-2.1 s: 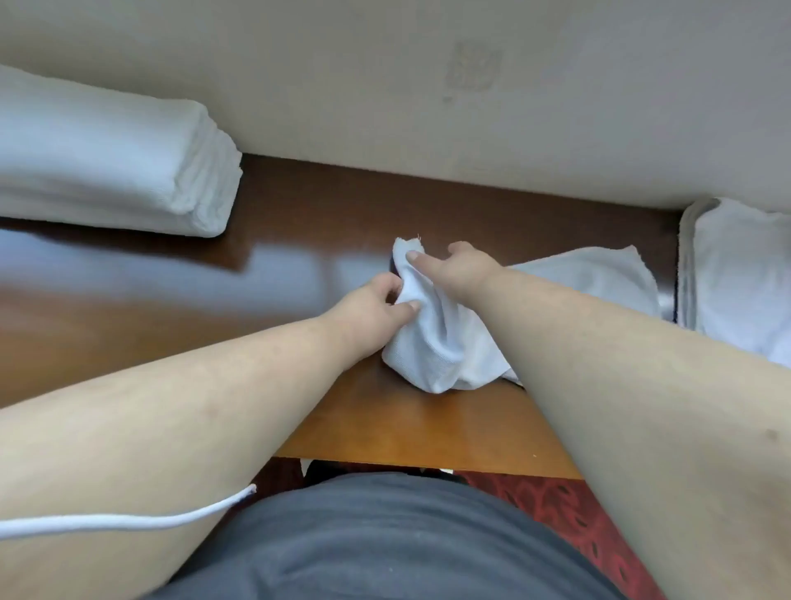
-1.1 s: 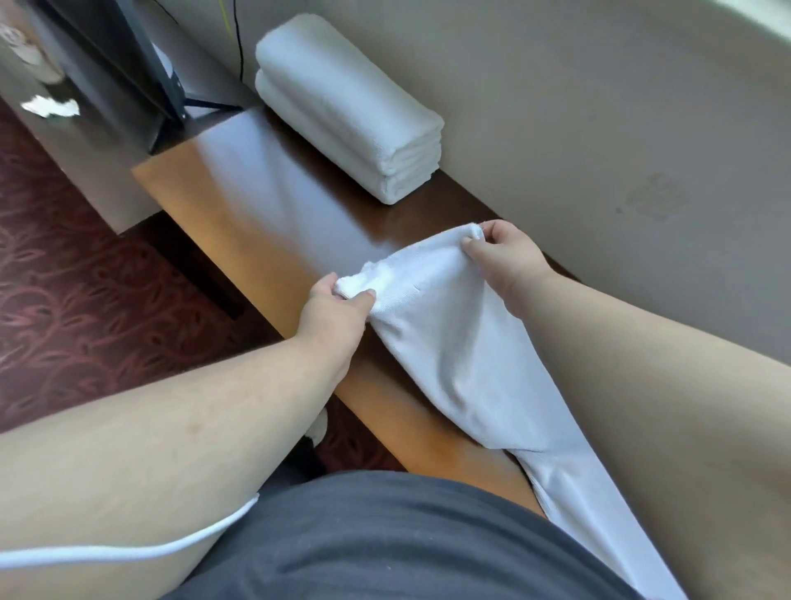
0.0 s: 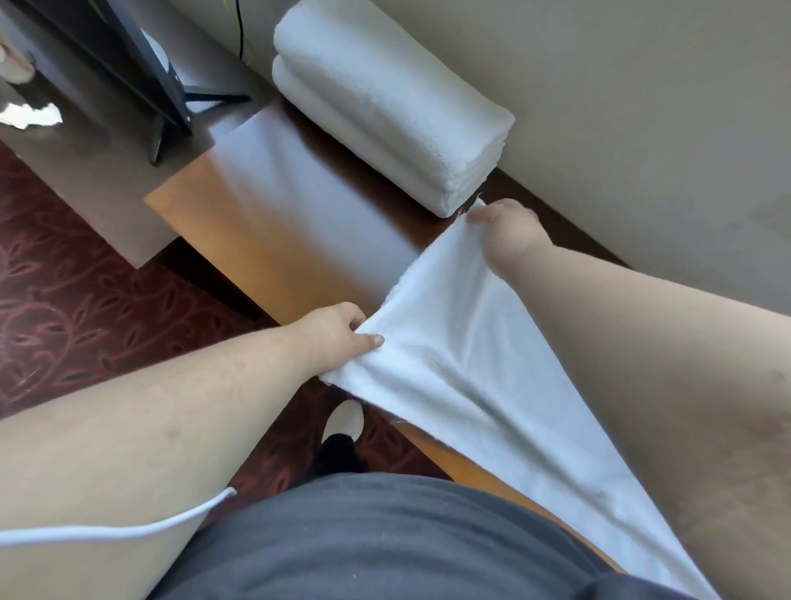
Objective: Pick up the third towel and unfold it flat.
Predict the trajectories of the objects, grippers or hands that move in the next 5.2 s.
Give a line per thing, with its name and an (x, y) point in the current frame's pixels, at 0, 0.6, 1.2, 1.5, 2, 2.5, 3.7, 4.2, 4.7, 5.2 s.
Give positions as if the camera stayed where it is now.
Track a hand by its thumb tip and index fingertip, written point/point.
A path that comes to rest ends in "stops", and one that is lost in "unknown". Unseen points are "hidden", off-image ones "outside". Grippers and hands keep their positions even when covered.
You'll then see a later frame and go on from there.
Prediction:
small white hand towel: (531, 427) (550, 400) (549, 407) (601, 414) (669, 487) (696, 531) (613, 397) (544, 332) (515, 330) (521, 345)
left hand: (382, 336)/(364, 334) (409, 311)/(437, 291) (625, 422)/(639, 394) (661, 409)/(668, 376) (783, 525)/outside outside (735, 258)/(761, 270) (538, 174)/(553, 183) (484, 224)/(504, 206) (493, 315)/(516, 287)
right hand: (485, 229)/(481, 217) (523, 345)/(523, 313) (648, 581)/(706, 576) outside/(726, 594) outside outside (598, 487)/(619, 490) (431, 352)/(411, 339) (393, 355)/(378, 321) (576, 385)/(577, 347)

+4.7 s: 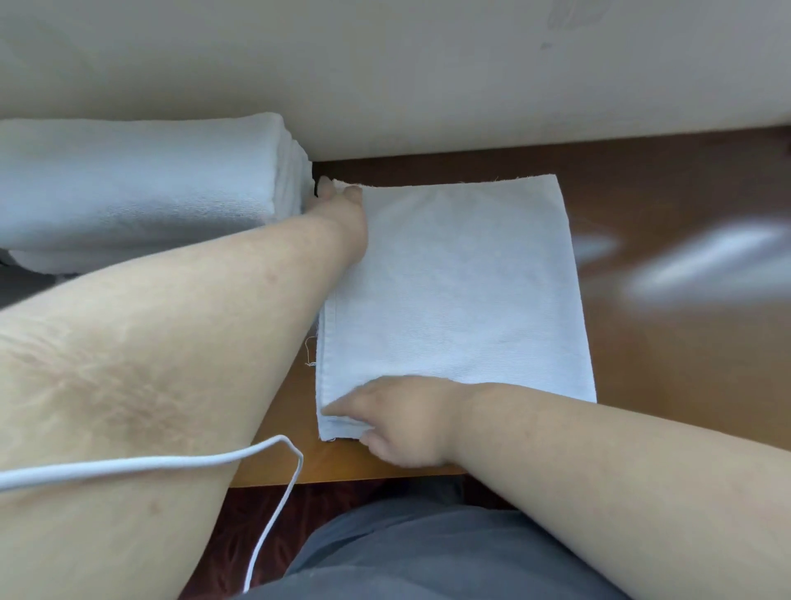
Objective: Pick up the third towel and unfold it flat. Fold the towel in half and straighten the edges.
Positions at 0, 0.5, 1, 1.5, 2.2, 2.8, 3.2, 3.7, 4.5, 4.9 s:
small white hand towel: (451, 297) (469, 299) (534, 276) (552, 292) (551, 315) (554, 364) (567, 339) (549, 288) (530, 272) (531, 280)
left hand: (345, 226)/(349, 193) (423, 297)/(422, 253) (529, 294)/(554, 247) (503, 409)/(465, 354) (462, 463)/(450, 407) (423, 463)/(423, 462) (419, 348)/(407, 355) (407, 238)/(404, 236) (414, 265)/(391, 257) (402, 312)/(392, 319)
right hand: (366, 426)/(327, 405) (540, 293)/(514, 257) (605, 364)/(588, 324) (626, 428)/(614, 342) (650, 466)/(656, 401) (704, 472)/(700, 465) (752, 356)/(740, 354) (706, 239)/(694, 221) (653, 278)/(668, 275) (667, 307)/(661, 321)

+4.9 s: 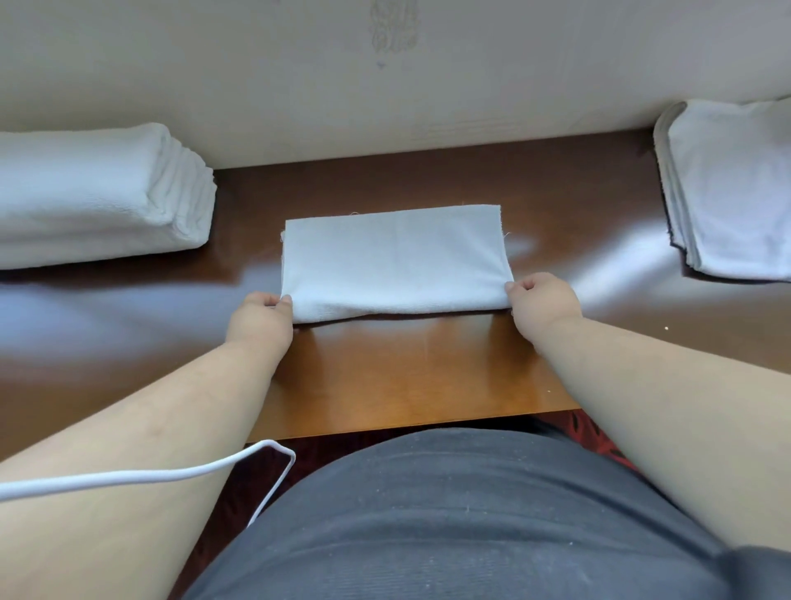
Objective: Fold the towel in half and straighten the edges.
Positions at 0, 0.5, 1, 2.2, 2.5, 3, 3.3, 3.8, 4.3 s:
small white hand towel: (395, 262) (397, 264) (398, 274) (401, 275) (396, 280) (339, 216) (224, 150) (67, 127) (68, 144)
left hand: (283, 295)/(278, 302) (276, 317)/(273, 312) (295, 314)/(281, 290) (305, 280)/(281, 306) (288, 286)/(289, 260) (135, 225)/(159, 176) outside outside outside
right hand: (514, 282)/(513, 295) (522, 284)/(515, 280) (501, 261)/(507, 251) (484, 242)/(514, 252) (486, 239)/(500, 229) (451, 167)/(410, 131) (311, 112)/(266, 59) (81, 85)/(32, 27) (71, 100)/(59, 50)

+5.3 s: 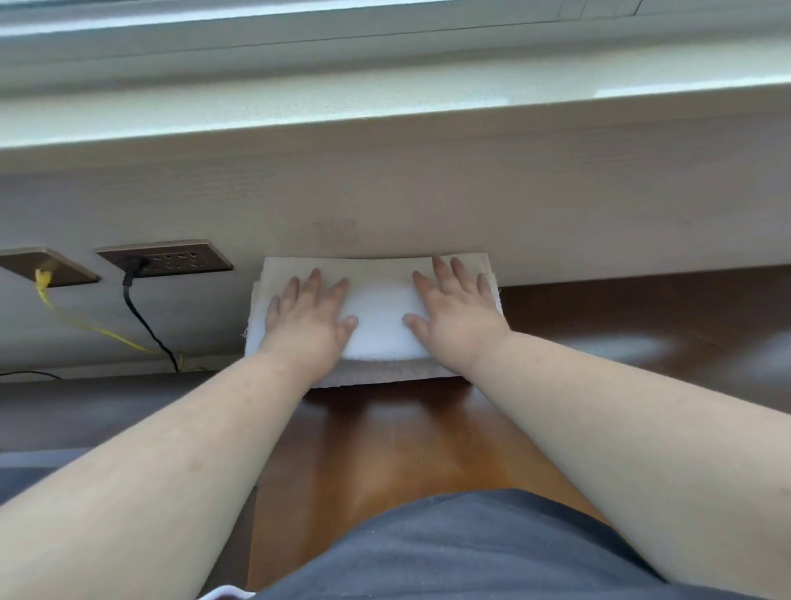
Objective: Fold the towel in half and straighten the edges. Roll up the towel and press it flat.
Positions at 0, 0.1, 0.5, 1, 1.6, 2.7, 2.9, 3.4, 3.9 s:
small white hand towel: (377, 309) (377, 313) (405, 314) stops
left hand: (346, 313)/(339, 276) (350, 319)/(334, 285) (305, 336)/(272, 309) outside unknown
right hand: (410, 311)/(419, 271) (414, 318)/(432, 277) (533, 294)/(568, 275) outside unknown

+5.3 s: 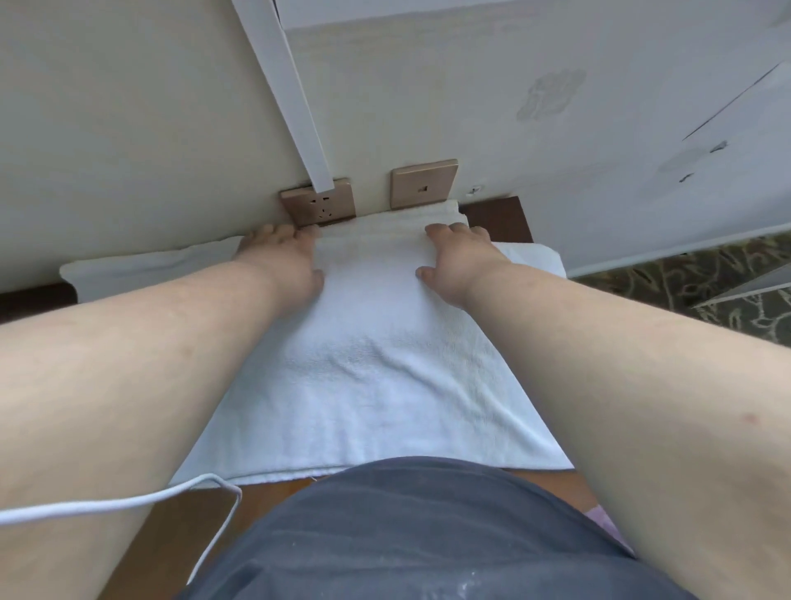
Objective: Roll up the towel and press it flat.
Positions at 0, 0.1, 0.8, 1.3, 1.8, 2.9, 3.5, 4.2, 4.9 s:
large white towel: (365, 353) (366, 355) (282, 387) outside hidden outside outside outside outside
left hand: (321, 268)/(309, 227) (323, 269)/(303, 244) (176, 297)/(199, 275) outside unknown
right hand: (418, 266)/(432, 229) (418, 264)/(436, 235) (360, 282)/(377, 289) outside unknown

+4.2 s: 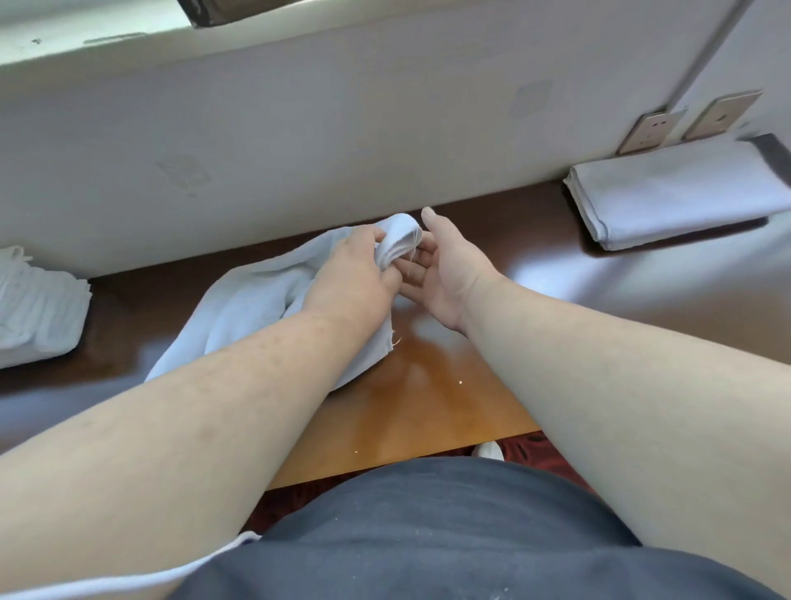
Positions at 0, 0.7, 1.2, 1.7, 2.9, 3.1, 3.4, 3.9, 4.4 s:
large white towel: (284, 303) (412, 300) (403, 277) (389, 299) (307, 364) (287, 345) (293, 347) (263, 341) (270, 336)
left hand: (389, 263)/(387, 245) (455, 164)/(452, 182) (504, 297)/(503, 288) (406, 329)/(396, 301) (237, 411)/(233, 400) (210, 407)/(210, 405) (179, 397)/(171, 395) (175, 404)/(163, 410) (178, 392)/(169, 404)
right hand: (418, 217)/(392, 240) (460, 346)/(446, 341) (548, 341)/(539, 337) (485, 306)/(483, 283) (210, 320)/(212, 320) (168, 280)/(175, 285) (173, 291)/(178, 279) (173, 315)/(183, 315) (171, 326)/(165, 327)

